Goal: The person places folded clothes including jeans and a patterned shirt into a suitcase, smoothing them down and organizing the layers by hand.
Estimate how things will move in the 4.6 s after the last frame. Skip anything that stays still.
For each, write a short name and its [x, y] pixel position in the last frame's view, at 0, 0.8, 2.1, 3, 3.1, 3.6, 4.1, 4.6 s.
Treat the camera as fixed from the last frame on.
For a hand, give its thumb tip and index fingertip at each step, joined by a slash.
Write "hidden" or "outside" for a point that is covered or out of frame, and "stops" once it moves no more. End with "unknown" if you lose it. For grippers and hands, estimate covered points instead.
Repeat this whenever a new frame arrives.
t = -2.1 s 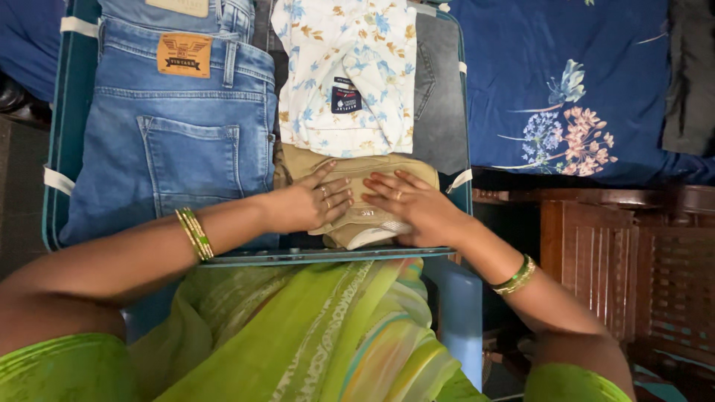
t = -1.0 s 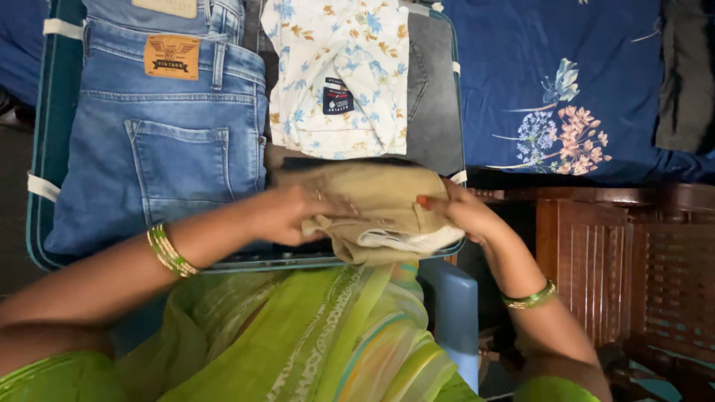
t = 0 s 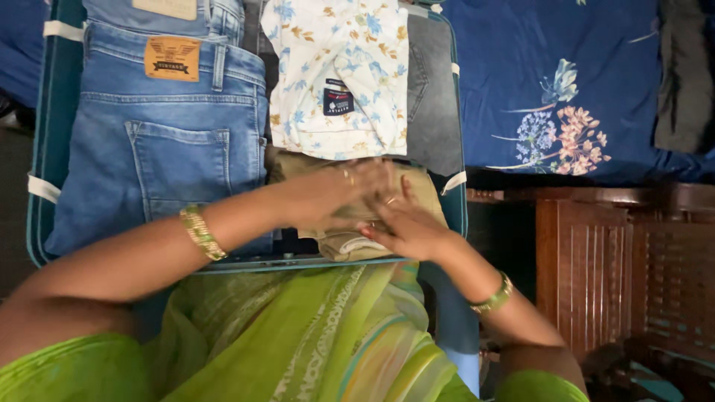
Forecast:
white floral shirt: [338, 76] [338, 76] [338, 76] [344, 65] [345, 59] [345, 72] [348, 57] [368, 88]
folded grey jeans: [433, 95] [433, 95] [433, 95] [432, 71] [433, 66] [430, 67] [433, 59] [449, 80]
left hand: [356, 224]/[382, 180] [315, 237]/[351, 190] [294, 148]/[274, 74] [291, 125]/[271, 46] [290, 121]/[269, 41] [275, 108]/[275, 50] [285, 108]/[281, 79] [308, 159]/[307, 134]
right hand: [365, 233]/[368, 186] [373, 237]/[376, 175] [416, 136]/[448, 89] [430, 125]/[424, 101] [433, 120]/[427, 96] [396, 142]/[408, 93] [424, 128]/[421, 81] [451, 136]/[449, 107]

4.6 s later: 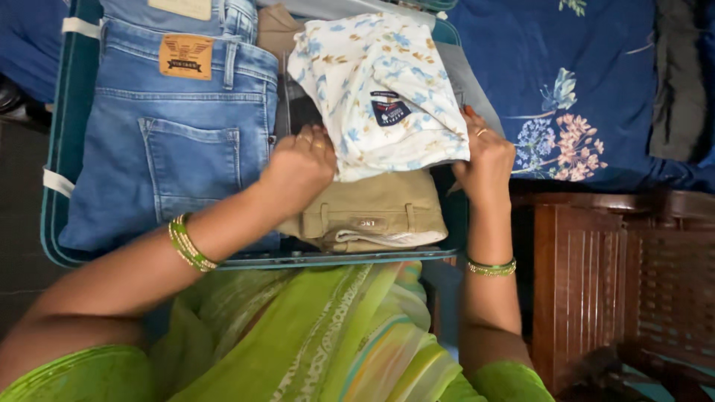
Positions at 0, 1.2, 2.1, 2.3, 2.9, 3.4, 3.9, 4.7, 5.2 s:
white floral shirt: [380, 95] [382, 115] [350, 129] [347, 125] [351, 129] [344, 133] [348, 132] [346, 48] [347, 44]
folded grey jeans: [460, 89] [450, 123] [343, 56] [343, 47] [348, 171] stops
left hand: [319, 162]/[319, 138] [303, 162]/[330, 138] [361, 226]/[377, 198] [359, 218]/[374, 191] [362, 171]/[369, 128] [353, 179]/[356, 120] [273, 91]/[244, 113] [275, 6]/outside [280, 16]/outside
right hand: [458, 143]/[457, 115] [469, 138]/[450, 126] [404, 62]/[392, 72] [398, 54]/[389, 66] [415, 73]/[421, 50] [337, 159]/[347, 103] [418, 113]/[420, 110] [416, 41]/[414, 23] [412, 37]/[416, 26]

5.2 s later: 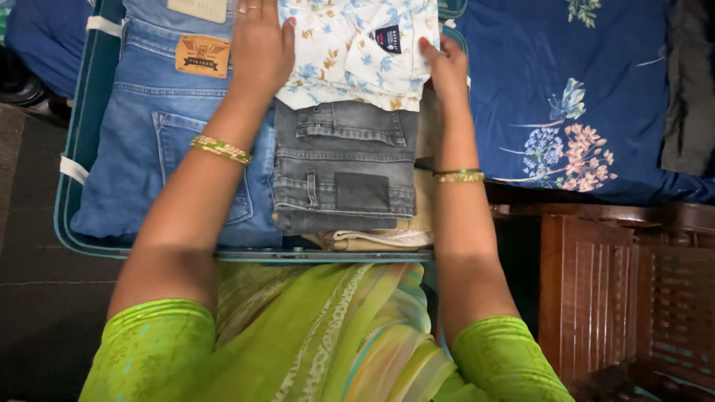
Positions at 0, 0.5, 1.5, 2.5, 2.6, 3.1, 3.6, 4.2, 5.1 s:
blue jeans with orange patch: [181, 134] [181, 134] [181, 134] [181, 134] [181, 134] [181, 134] [181, 134] [191, 144] [190, 142]
left hand: [291, 20]/outside [348, 73]/[353, 29] [338, 132]/[350, 110] [393, 179]/[414, 138] [397, 188]/[417, 146] [386, 237]/[420, 195] [328, 80]/[319, 68] [227, 36]/[206, 55] [220, 36]/[211, 54]
right hand: [419, 44]/[423, 34] [350, 67]/[357, 33] [318, 235]/[279, 210] [429, 99]/[434, 87] [426, 103]/[432, 88] [422, 87]/[443, 67] [432, 78]/[445, 61] [253, 241]/[203, 213] [242, 140]/[244, 88]

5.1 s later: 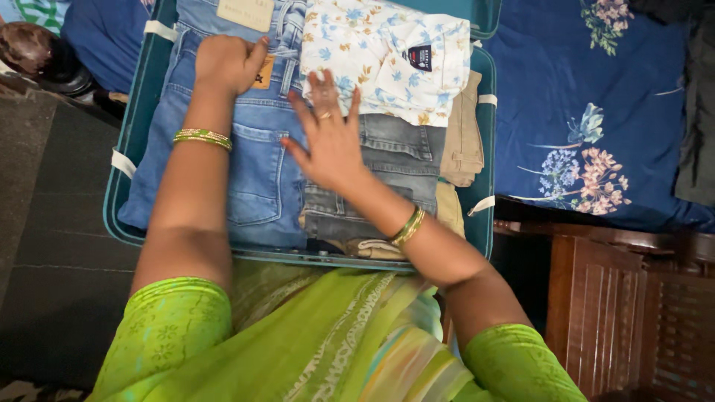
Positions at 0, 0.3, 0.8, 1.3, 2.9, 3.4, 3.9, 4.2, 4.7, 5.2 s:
blue jeans with orange patch: [229, 140] [232, 138] [256, 143] [328, 161] [242, 115] [229, 116] [233, 120] [230, 125] [239, 117] [236, 118]
right hand: [284, 141]/[292, 93] [302, 122]/[314, 69] [326, 128]/[333, 121] [313, 169]/[316, 157] [340, 150]/[326, 133] [289, 172]/[279, 138] [279, 184]/[288, 137] [300, 152]/[335, 96] [258, 237]/[230, 193] [244, 231]/[221, 192]

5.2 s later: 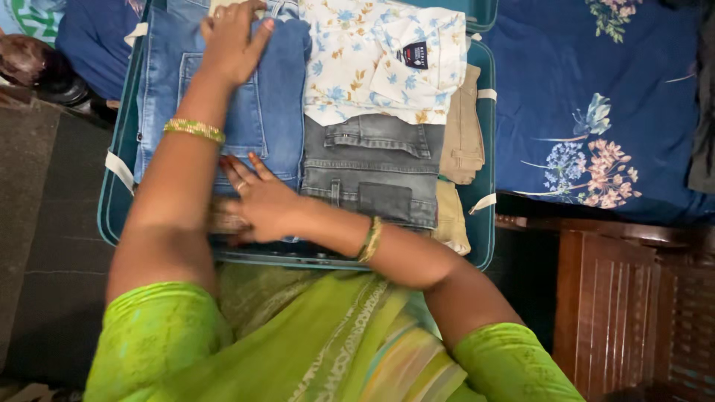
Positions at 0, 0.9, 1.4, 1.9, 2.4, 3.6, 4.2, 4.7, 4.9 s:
white floral shirt: [383, 61] [383, 61] [410, 56] [382, 58] stops
left hand: [271, 27]/[265, 14] [281, 72]/[277, 19] [301, 88]/[288, 20] [330, 84]/[317, 24] [272, 50]/[263, 11] [262, 55]/[235, 24] [266, 55]/[250, 18] [271, 80]/[246, 26] [272, 100]/[259, 40]
right hand: [241, 238]/[217, 200] [315, 112]/[314, 40] [386, 51]/[398, 26] [318, 98]/[321, 43] [252, 197]/[235, 134] [254, 234]/[213, 201] [251, 213]/[214, 194] [245, 216]/[235, 201] [244, 232]/[222, 212]

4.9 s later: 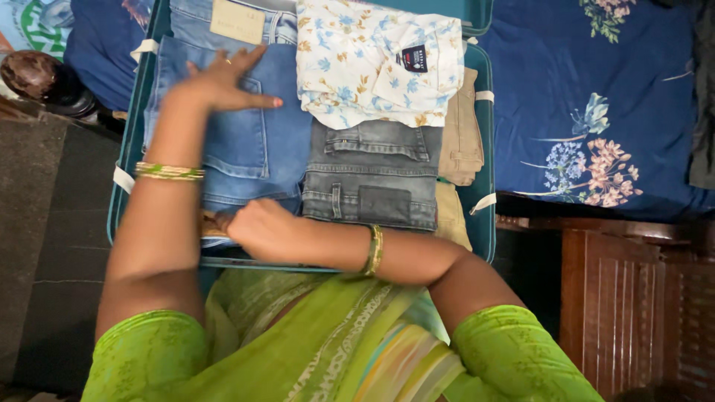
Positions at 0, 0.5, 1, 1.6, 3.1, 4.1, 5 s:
left hand: [275, 108]/[262, 50] [263, 66]/[247, 44] [258, 65]/[239, 37] [291, 72]/[281, 34] [276, 70]/[241, 28] [386, 207]/[407, 154] [404, 252]/[443, 239]
right hand: [249, 237]/[227, 218] [242, 243]/[222, 216] [251, 249]/[228, 226] [275, 228]/[235, 162] [315, 233]/[290, 149] [489, 70]/[487, 60] [453, 82]/[459, 67]

